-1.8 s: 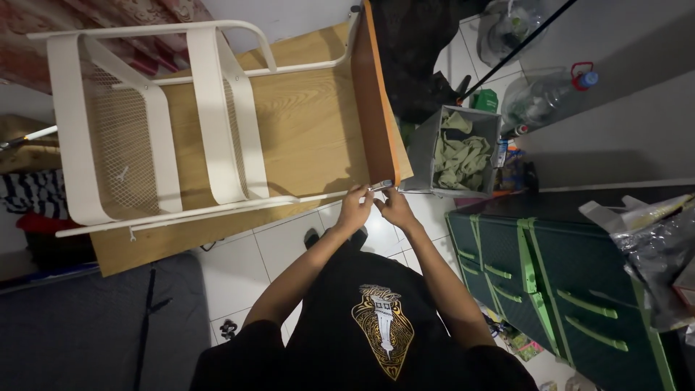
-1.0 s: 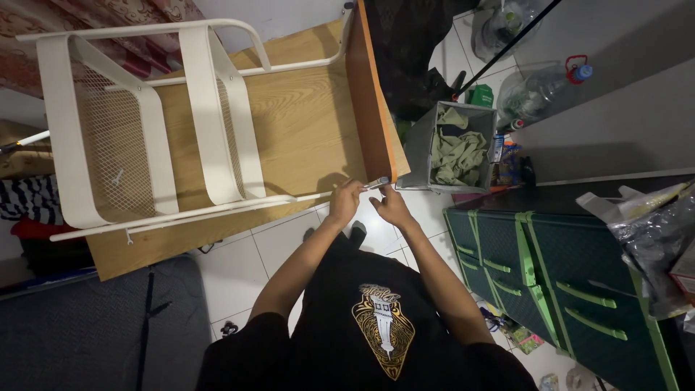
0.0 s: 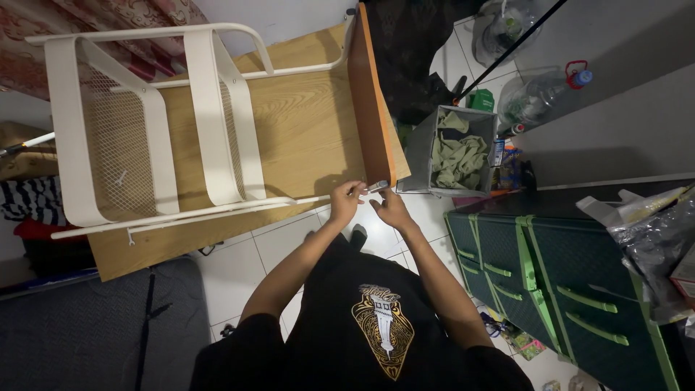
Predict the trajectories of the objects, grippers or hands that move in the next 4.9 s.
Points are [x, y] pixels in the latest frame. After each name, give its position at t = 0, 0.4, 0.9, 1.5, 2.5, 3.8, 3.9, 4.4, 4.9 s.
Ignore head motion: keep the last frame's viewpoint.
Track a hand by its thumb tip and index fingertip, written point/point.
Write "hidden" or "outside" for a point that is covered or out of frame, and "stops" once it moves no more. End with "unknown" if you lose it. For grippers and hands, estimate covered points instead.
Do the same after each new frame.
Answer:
left hand: [363, 183]/[364, 182] [363, 181]/[367, 191] [368, 191]/[366, 196] [364, 186]/[365, 202] [367, 186]/[369, 191] [369, 187]/[368, 195] [371, 186]/[370, 189] [364, 184]/[363, 184] [365, 185]/[364, 182]

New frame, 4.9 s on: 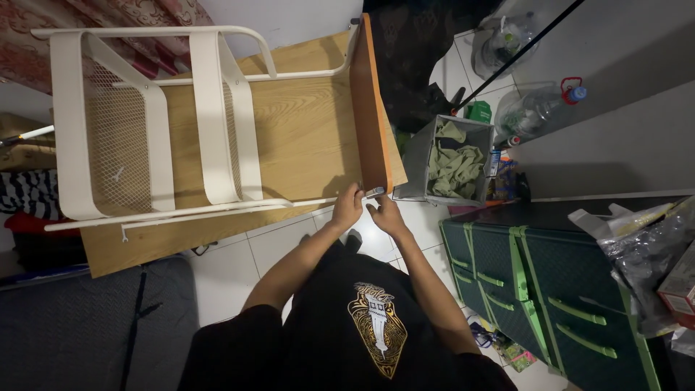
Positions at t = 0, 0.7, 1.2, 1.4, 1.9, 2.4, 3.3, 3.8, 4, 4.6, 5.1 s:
white metal trolley with mesh baskets and wooden top: [224, 127] [233, 144] [252, 145] [261, 142] [266, 127] [297, 109] [311, 88] [299, 109] [302, 115] [343, 118] [349, 109]
small silver hand tool: [362, 194] [285, 235] [269, 235] [262, 234] [229, 213] [230, 178] [218, 214] [213, 254] [210, 256] [144, 199] [186, 222]
left hand: [361, 192]/[359, 189] [292, 238]/[293, 237] [274, 237]/[277, 234] [269, 237]/[268, 227] [236, 216]/[236, 204] [235, 184]/[237, 175] [222, 212]/[235, 213] [218, 252]/[231, 253] [214, 253]/[227, 255] [163, 186]/[156, 181] [195, 221]/[202, 210]
right hand: [368, 206]/[372, 193] [378, 190]/[384, 182] [387, 208]/[390, 222] [381, 229]/[383, 230] [325, 266]/[336, 259] [297, 272]/[303, 263] [302, 231]/[298, 226] [357, 251]/[369, 233] [355, 259]/[365, 244] [266, 244]/[283, 246] [203, 199]/[215, 202]

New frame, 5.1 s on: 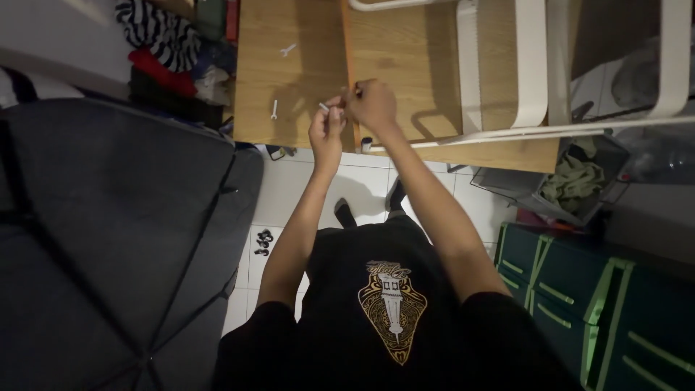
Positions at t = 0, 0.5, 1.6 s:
small silver hand tool: [324, 106] [358, 135] [371, 133]
left hand: [334, 110]/[341, 102] [357, 137]/[357, 130] [365, 128]/[340, 108]
right hand: [348, 91]/[353, 100] [387, 126]/[383, 131] [380, 124]/[376, 123]

